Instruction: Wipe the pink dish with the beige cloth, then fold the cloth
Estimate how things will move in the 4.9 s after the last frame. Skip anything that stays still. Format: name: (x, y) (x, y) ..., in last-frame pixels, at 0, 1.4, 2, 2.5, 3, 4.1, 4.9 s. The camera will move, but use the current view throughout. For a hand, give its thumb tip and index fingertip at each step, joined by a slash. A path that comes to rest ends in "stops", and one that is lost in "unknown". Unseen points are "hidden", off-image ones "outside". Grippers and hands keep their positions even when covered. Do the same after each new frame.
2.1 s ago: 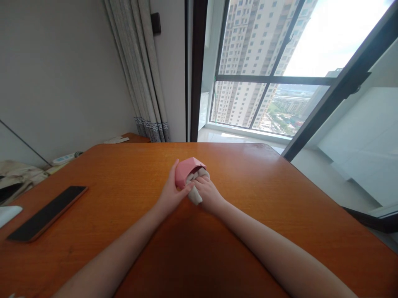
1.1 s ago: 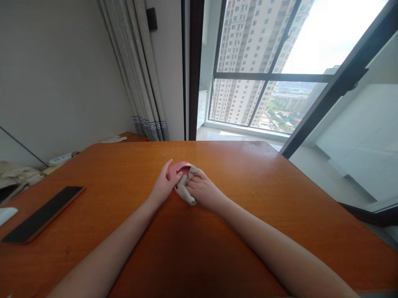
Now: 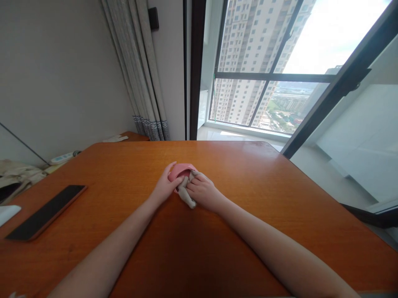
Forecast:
pink dish: (181, 172) (178, 173) (186, 179) (187, 171) (181, 175) (184, 174) (191, 186)
beige cloth: (187, 190) (194, 178) (201, 178) (198, 176) (192, 177) (196, 172) (199, 173)
left hand: (184, 177)/(178, 164) (174, 169)/(179, 166) (181, 173)/(189, 168) (182, 173)/(184, 166) (179, 171)/(183, 163) (181, 172)/(185, 165) (182, 172)/(189, 169)
right hand: (189, 190)/(187, 192) (196, 185)/(189, 172) (197, 187)/(190, 175) (193, 186)/(188, 176) (191, 190)/(186, 175) (195, 179)/(191, 171) (199, 176)/(197, 164)

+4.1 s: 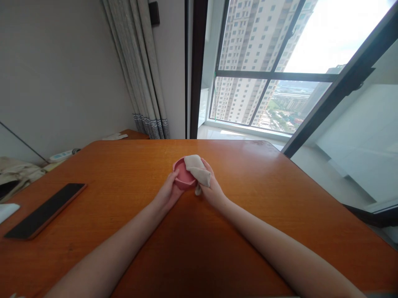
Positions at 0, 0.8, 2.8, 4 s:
pink dish: (185, 173) (193, 185) (188, 175) (193, 176)
beige cloth: (198, 171) (201, 172) (207, 174) (210, 171)
right hand: (197, 178)/(193, 170) (201, 175)/(199, 163) (201, 173)/(197, 172) (204, 171)/(198, 173)

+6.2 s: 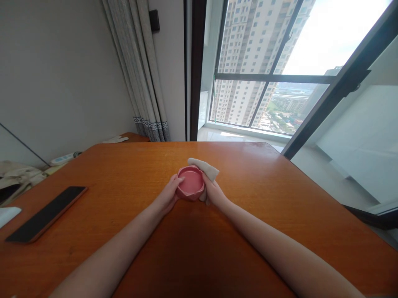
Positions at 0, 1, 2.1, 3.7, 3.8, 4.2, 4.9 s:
pink dish: (190, 183) (186, 183) (183, 179) (252, 167) (252, 168) stops
beige cloth: (206, 172) (202, 179) (199, 184) (194, 183) (194, 183) (193, 188) (193, 189)
left hand: (185, 177)/(187, 173) (178, 173)/(180, 170) (172, 173)/(176, 171) (183, 188)/(185, 185) (183, 189)/(184, 186) (188, 195)/(188, 193) (192, 200)/(192, 201)
right hand: (204, 170)/(195, 176) (199, 173)/(193, 174) (195, 177)/(190, 175) (261, 165)/(256, 160) unknown

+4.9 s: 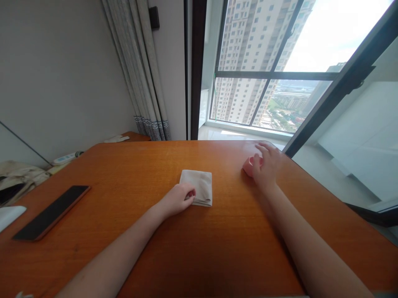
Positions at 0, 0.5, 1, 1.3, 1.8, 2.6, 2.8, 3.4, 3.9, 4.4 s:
beige cloth: (197, 187) (194, 187) (193, 180) (194, 180) (187, 178) (195, 182) (197, 182) (246, 200) (281, 204) (281, 204)
left hand: (195, 198)/(195, 199) (188, 180)/(186, 181) (166, 178)/(162, 179) (170, 178)/(165, 180) (164, 178)/(159, 181) (208, 187)/(211, 185) (215, 196)/(219, 190) (204, 187)/(203, 191) (204, 192)/(205, 193) (200, 195)/(206, 191)
right hand: (257, 157)/(255, 147) (200, 195)/(194, 189) (217, 181)/(218, 175) (215, 179)/(218, 176) (206, 186)/(210, 174) (213, 178)/(205, 174) (214, 173)/(210, 166) (242, 204)/(250, 202) (231, 188)/(225, 178) (199, 194)/(186, 184)

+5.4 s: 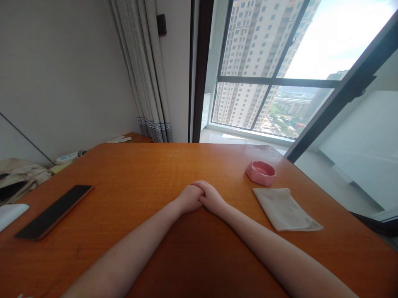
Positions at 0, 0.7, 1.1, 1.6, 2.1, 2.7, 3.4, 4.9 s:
pink dish: (261, 173) (261, 173) (238, 174) (206, 175) (148, 166) (140, 170) stops
beige cloth: (284, 209) (284, 209) (284, 209) (284, 209) (284, 209) (272, 210) (177, 198) (108, 209)
left hand: (203, 199)/(208, 195) (206, 197)/(204, 199) (207, 197)/(200, 199) (201, 193)/(206, 186) (153, 177)/(150, 175) (144, 179)/(142, 175) (199, 211)/(202, 195) (204, 187)/(208, 185)
right hand: (201, 197)/(189, 186) (218, 182)/(208, 168) unknown

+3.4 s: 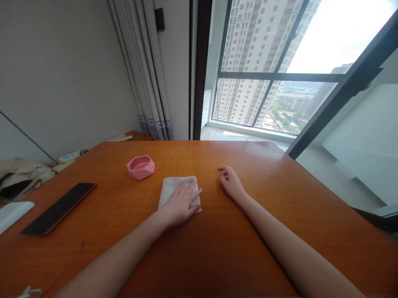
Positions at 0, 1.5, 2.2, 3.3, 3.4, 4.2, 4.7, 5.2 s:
pink dish: (141, 167) (141, 167) (141, 167) (143, 166) (142, 167) (202, 176) stops
beige cloth: (178, 194) (111, 205) (111, 205) (111, 205) (111, 205) (111, 205) (111, 205) (138, 196)
left hand: (200, 207)/(203, 191) (205, 183)/(209, 182) (204, 185)/(209, 183) (144, 165)/(141, 167) (149, 169)/(145, 170) (207, 187)/(204, 186) (122, 187)/(131, 181) (131, 189)/(133, 177)
right hand: (222, 176)/(217, 172) (204, 181)/(198, 173) (204, 182)/(197, 175) (205, 172)/(200, 169) (205, 173)/(200, 169) (209, 168)/(207, 167) (217, 164)/(211, 162) (215, 166)/(211, 161)

